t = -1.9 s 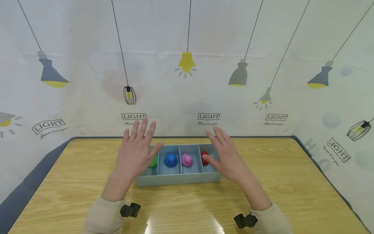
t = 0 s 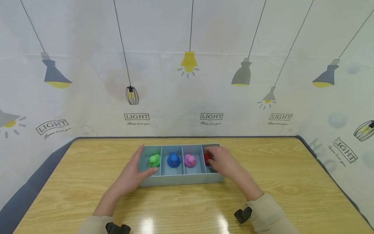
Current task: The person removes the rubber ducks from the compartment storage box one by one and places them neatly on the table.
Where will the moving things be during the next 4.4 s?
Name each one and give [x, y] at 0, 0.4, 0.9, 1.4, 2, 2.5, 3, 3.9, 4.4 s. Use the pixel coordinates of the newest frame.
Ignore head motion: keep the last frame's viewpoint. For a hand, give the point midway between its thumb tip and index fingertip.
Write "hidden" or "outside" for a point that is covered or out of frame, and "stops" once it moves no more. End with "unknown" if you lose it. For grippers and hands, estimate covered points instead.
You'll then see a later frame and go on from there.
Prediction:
red rubber duck: [208, 158] [207, 157] [207, 157] [213, 150] [231, 149] [233, 158] [233, 161] stops
right hand: [205, 154] [204, 154] [204, 156] [213, 149] [231, 147] [232, 155] [232, 158] [233, 148] [218, 145]

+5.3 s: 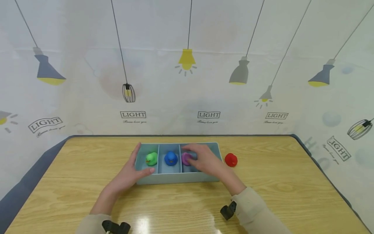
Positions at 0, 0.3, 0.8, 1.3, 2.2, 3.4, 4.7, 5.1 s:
pink rubber duck: [186, 159] [186, 159] [187, 160] [187, 156] [243, 152] [247, 160] stops
right hand: [185, 152] [187, 154] [186, 159] [186, 154] [239, 151] [244, 157] [188, 150] [172, 153]

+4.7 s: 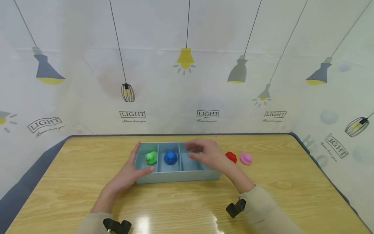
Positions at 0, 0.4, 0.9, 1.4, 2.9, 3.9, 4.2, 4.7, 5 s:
blue rubber duck: [171, 157] [171, 157] [171, 157] [169, 158] [170, 159] [182, 150] [201, 149] [228, 153] [237, 154]
right hand: [187, 149] [172, 152] [166, 154] [168, 154] [169, 157] [183, 149] [202, 148] [228, 152] [236, 153]

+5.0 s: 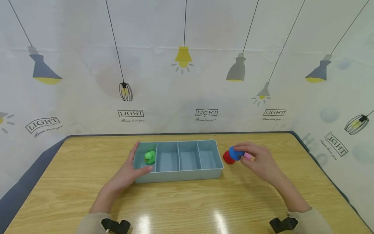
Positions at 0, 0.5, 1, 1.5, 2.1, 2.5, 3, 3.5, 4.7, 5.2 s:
blue rubber duck: [236, 153] [242, 154] [243, 155] [244, 156] [245, 156] [249, 153] [259, 153] stops
right hand: [235, 152] [239, 152] [241, 154] [242, 155] [243, 155] [247, 153] [256, 152] [258, 153] [243, 140] [200, 145]

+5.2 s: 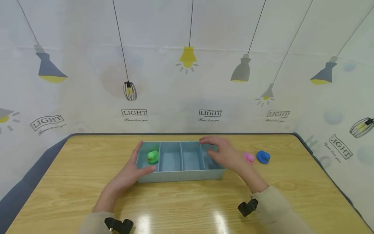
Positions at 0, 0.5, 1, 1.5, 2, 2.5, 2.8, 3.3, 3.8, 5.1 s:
right hand: [203, 145] [170, 149] [155, 150] [154, 150] [152, 151] [152, 151] stops

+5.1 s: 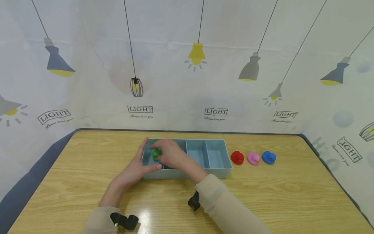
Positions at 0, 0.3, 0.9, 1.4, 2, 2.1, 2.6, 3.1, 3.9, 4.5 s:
green rubber duck: [157, 154] [156, 154] [155, 157] [154, 156] [174, 145] [185, 143] [217, 144] [249, 144] [286, 156] [284, 158]
right hand: [156, 151] [155, 152] [156, 155] [154, 153] [175, 144] [186, 143] [218, 143] [248, 144] [281, 154] [278, 153]

